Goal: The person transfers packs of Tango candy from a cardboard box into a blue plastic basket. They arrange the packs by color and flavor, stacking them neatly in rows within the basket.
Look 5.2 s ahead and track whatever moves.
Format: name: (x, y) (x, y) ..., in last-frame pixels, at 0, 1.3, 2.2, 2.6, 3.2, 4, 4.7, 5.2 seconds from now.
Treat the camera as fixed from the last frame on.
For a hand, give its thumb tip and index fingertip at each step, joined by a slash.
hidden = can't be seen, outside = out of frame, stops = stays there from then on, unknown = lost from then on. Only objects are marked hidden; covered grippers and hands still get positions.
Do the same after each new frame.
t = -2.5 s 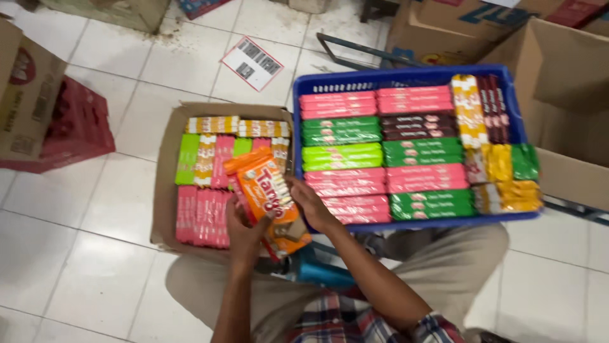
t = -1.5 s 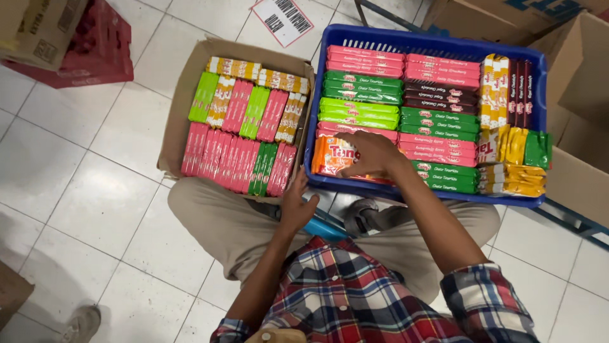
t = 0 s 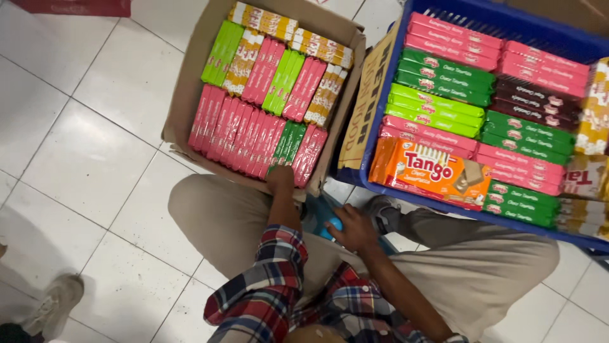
pink Tango wafer packs: (308, 155) (310, 158) (553, 163) (502, 158) (504, 175) stops
green Tango wafer packs: (287, 148) (287, 148) (287, 148) (287, 148) (287, 148) (290, 145) (313, 149) (489, 178)
left hand: (284, 173)/(286, 175) (323, 173)/(308, 144) (330, 202)/(334, 181) (311, 186)/(307, 179) (304, 172)/(296, 165) (291, 156)/(279, 143) (317, 151)/(293, 136) (432, 195)/(404, 153)
right hand: (326, 225)/(333, 211) (328, 221)/(333, 201) (540, 203)/outside (490, 182)/(532, 130) (386, 169)/(397, 144) (385, 168)/(397, 142) (391, 183)/(421, 145) (453, 228)/(518, 134)

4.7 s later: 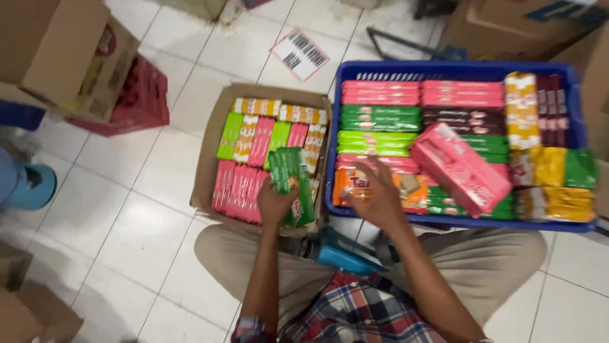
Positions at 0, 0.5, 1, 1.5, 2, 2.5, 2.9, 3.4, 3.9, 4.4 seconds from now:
green Tango wafer packs: (291, 186) (379, 176) (454, 147) (455, 141) (461, 142) stops
pink Tango wafer packs: (260, 195) (260, 195) (260, 195) (260, 195) (260, 195) (260, 195) (272, 194) (272, 181) (350, 163) (363, 122)
left hand: (297, 187)/(280, 180) (353, 194)/(342, 171) (332, 211)/(323, 201) (325, 215)/(319, 207) (294, 207)/(285, 204) (279, 207)/(259, 198) (279, 205)/(262, 192) (281, 190)/(257, 182) (363, 202)/(324, 157) (345, 224)/(333, 199)
right hand: (344, 196)/(355, 164) (371, 214)/(392, 140) (449, 174)/(461, 120) (427, 155)/(469, 108) (358, 199)/(356, 178) (323, 251)/(318, 241) (326, 250)/(320, 240) (312, 241)/(310, 222) (339, 169)/(361, 106) (345, 126)/(365, 90)

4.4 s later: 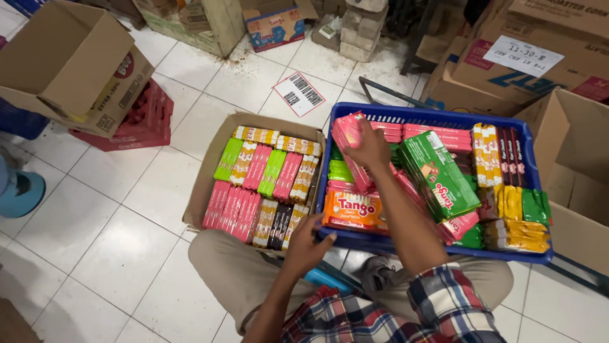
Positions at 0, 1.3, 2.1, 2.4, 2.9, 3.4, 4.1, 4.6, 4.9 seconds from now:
pink Tango wafer packs: (245, 214) (253, 213) (260, 206) (282, 210) (364, 173) (377, 167) stops
left hand: (335, 238)/(325, 215) (259, 225)/(241, 213) (265, 210)/(247, 205) (290, 222)/(272, 212) (324, 219)/(314, 199) (296, 229)/(291, 215) (237, 211)/(227, 210) (241, 211)/(229, 201) (236, 211)/(230, 202)
right hand: (339, 152)/(358, 123) (298, 279)/(298, 267) (285, 261)/(285, 244) (270, 254)/(288, 195) (355, 190)/(373, 151) (354, 191)/(362, 167) (303, 275)/(302, 271) (310, 276)/(311, 272) (305, 273)/(308, 270)

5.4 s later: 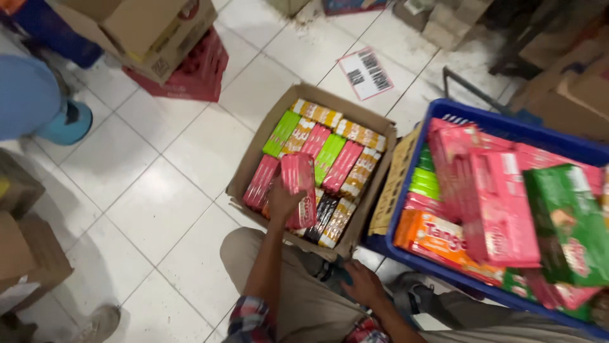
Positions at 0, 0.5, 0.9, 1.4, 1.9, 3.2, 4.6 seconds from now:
pink Tango wafer packs: (299, 189) (430, 237) outside outside outside stops
pink Tango wafer packs: (261, 182) (261, 182) (261, 182) (261, 182) (261, 182) (269, 173) outside
left hand: (304, 194)/(290, 178) (429, 264)/(405, 212) (486, 307)/(483, 278) (462, 302)/(461, 283) (396, 256)/(396, 246) (275, 184)/(262, 168) (476, 321)/(474, 297)
right hand: (340, 282)/(343, 265) (432, 290)/(466, 227) outside outside (477, 264)/(482, 260) (336, 276)/(343, 279) outside

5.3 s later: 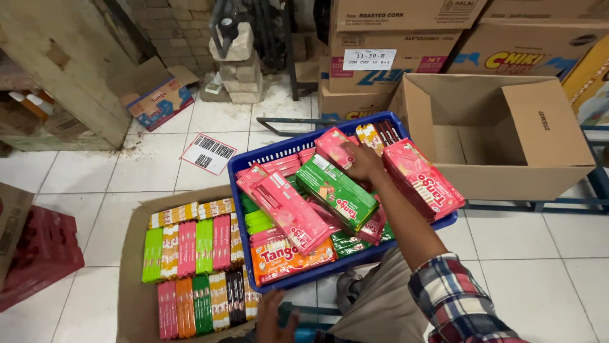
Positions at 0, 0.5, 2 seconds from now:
left hand: (296, 313)/(285, 292) (265, 305)/(257, 285) (240, 272)/(242, 281)
right hand: (340, 170)/(341, 145) (328, 172)/(328, 163) (256, 305)/(257, 308)

